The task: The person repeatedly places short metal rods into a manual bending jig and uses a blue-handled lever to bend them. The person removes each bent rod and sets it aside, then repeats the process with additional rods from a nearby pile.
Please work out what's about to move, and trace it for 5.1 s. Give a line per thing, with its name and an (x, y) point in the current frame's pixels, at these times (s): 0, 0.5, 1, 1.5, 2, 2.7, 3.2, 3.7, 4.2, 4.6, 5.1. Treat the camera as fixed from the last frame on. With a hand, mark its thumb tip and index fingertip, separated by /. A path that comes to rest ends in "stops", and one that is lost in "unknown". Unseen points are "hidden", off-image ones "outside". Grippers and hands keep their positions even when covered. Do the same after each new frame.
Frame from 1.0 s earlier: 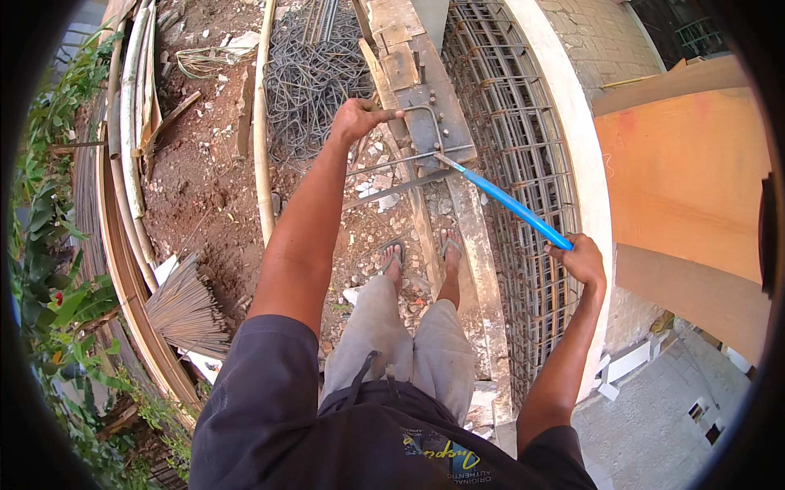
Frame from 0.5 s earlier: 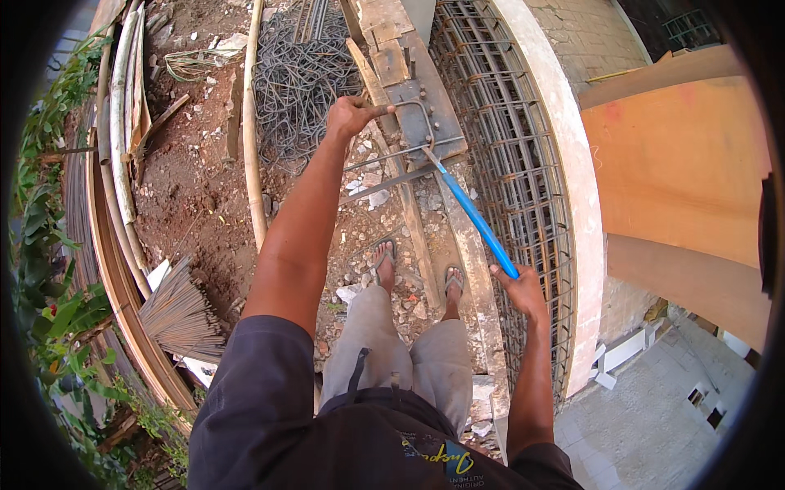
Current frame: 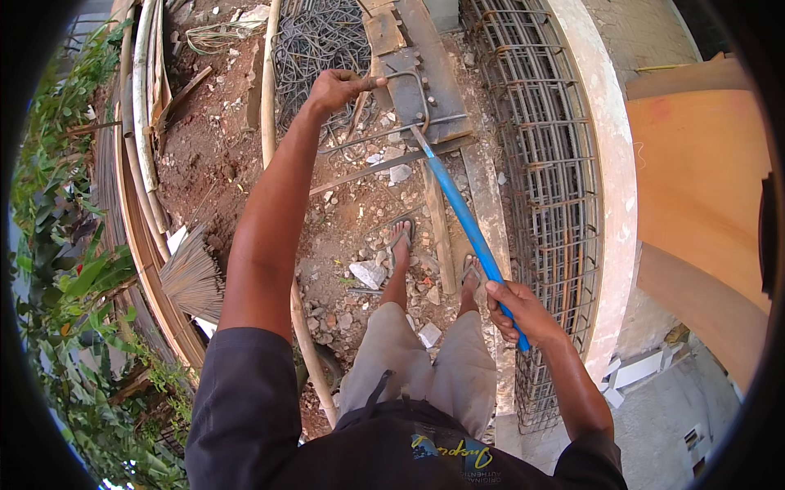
blue-handled bending lever: (470, 229) (468, 228) (442, 222) (345, 199) (486, 223) (608, 249) (581, 224) (542, 132) (497, 108) (481, 102) (518, 184)
bent metal rod: (426, 110) (425, 107) (428, 105) (403, 117) (403, 137) (474, 270) (441, 228) (419, 65) (427, 79) stops
left hand: (381, 86)/(359, 97) (381, 86)/(362, 94) (384, 87)/(361, 96) (373, 86)/(354, 96) (376, 123)/(361, 138) (436, 328)/(401, 322) (423, 252)/(425, 249) (376, 115)/(395, 121) (378, 97)/(398, 110) (363, 60)/(388, 88) (369, 22)/(372, 47)
right hand: (491, 283)/(497, 309) (484, 284)/(494, 312) (444, 285)/(449, 303) (320, 249)/(319, 253) (474, 288)/(478, 299) (564, 271)/(548, 245) (516, 264)/(511, 246) (472, 154)/(480, 146) (456, 147)/(459, 147) (458, 156)/(469, 160) (565, 230)/(581, 248)

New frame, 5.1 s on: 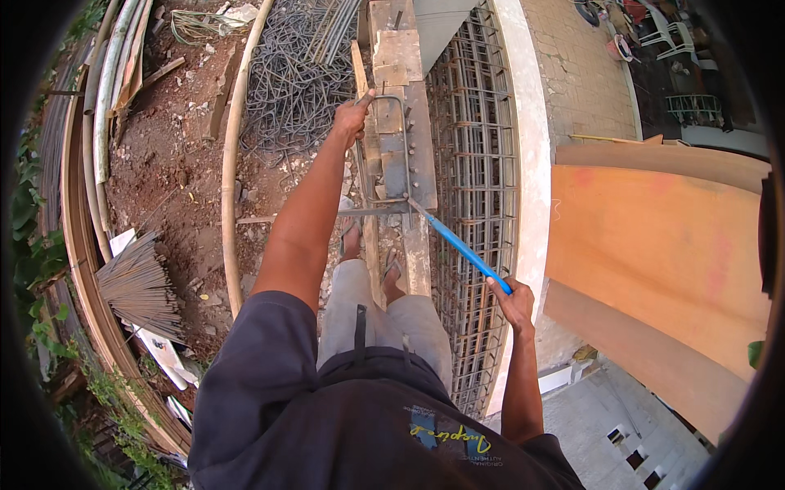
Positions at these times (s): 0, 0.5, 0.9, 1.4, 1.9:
blue-handled bending lever: (460, 245) (464, 233) (457, 237) (397, 254) (397, 264)
right hand: (490, 281)/(499, 292) (499, 259)/(514, 267) (493, 264)/(503, 269) (405, 294)/(409, 312) (386, 315)/(394, 330)

